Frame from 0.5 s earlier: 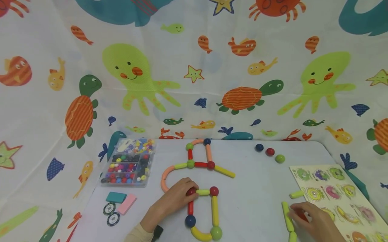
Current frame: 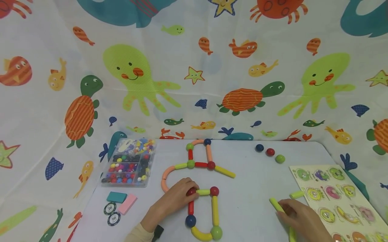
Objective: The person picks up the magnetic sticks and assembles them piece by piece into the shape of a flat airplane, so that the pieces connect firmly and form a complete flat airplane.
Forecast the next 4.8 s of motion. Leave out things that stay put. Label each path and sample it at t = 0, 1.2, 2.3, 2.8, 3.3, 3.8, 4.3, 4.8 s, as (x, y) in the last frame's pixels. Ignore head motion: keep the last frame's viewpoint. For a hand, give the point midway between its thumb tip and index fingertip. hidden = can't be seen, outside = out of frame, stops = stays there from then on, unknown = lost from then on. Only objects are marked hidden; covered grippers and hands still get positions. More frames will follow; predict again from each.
long light-green magnetic stick: (278, 206) (266, 194) (251, 187) (232, 188) stops
short light-green magnetic stick: (293, 235) (280, 217) hidden hidden (283, 215) stops
right hand: (273, 212) (268, 201) (254, 191) (234, 190) (231, 189) (242, 181) (273, 162) (281, 156)

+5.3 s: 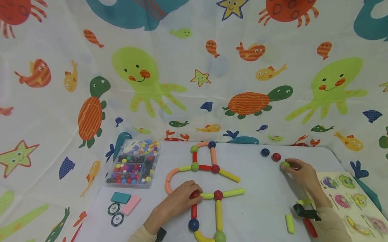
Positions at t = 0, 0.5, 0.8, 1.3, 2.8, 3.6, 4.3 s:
green magnetic ball: (285, 166) (265, 176) (251, 182) (244, 182) stops
left hand: (199, 199) (200, 199) (199, 199) (201, 196) (228, 181) (224, 193) (222, 193)
right hand: (281, 165) (261, 175) (247, 182) (239, 182) (239, 182) (240, 182) (249, 180)

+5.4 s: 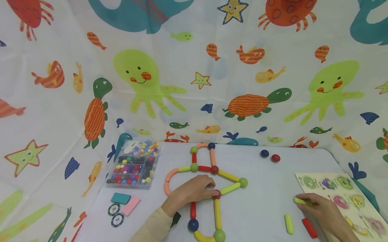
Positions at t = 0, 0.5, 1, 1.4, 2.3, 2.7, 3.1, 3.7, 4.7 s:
short light-green magnetic stick: (301, 201) (273, 186) (255, 178) stops
short light-green magnetic stick: (289, 224) (289, 224) (289, 224) (289, 224) (289, 224) (289, 224) (289, 224) (295, 218) (250, 189)
right hand: (294, 203) (267, 187) (249, 180) (247, 181) (252, 179) (272, 187) (289, 203) (290, 220) (248, 192)

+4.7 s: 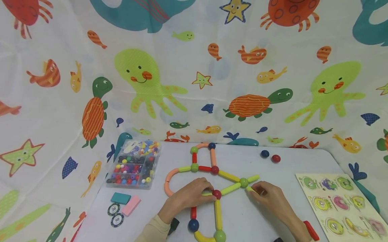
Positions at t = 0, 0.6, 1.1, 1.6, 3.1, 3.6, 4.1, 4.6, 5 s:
red magnetic ball: (276, 159) (276, 159) (276, 159) (276, 159) (267, 168) (263, 176) stops
right hand: (248, 193) (248, 190) (251, 188) (275, 165) (266, 168) (261, 175) (260, 174) stops

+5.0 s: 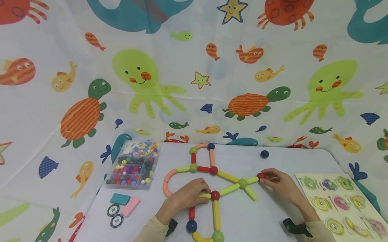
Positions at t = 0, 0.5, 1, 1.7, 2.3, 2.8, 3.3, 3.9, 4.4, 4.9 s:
dark blue magnetic ball: (264, 154) (264, 154) (264, 154) (271, 160) (267, 192) (261, 202) stops
left hand: (207, 200) (206, 200) (207, 200) (206, 200) (206, 200) (206, 201) (207, 200) (209, 198) (238, 192) (250, 197)
right hand: (258, 177) (267, 152) (262, 152) (270, 159) (264, 191) (258, 201) (255, 201) stops

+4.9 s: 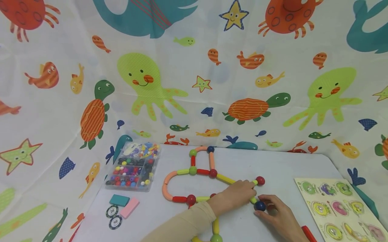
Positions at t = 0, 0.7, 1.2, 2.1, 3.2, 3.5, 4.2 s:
short red magnetic stick: (309, 234) (309, 234) hidden hidden (266, 195) (265, 195) (262, 194)
right hand: (253, 205) (254, 203) (281, 206) unknown

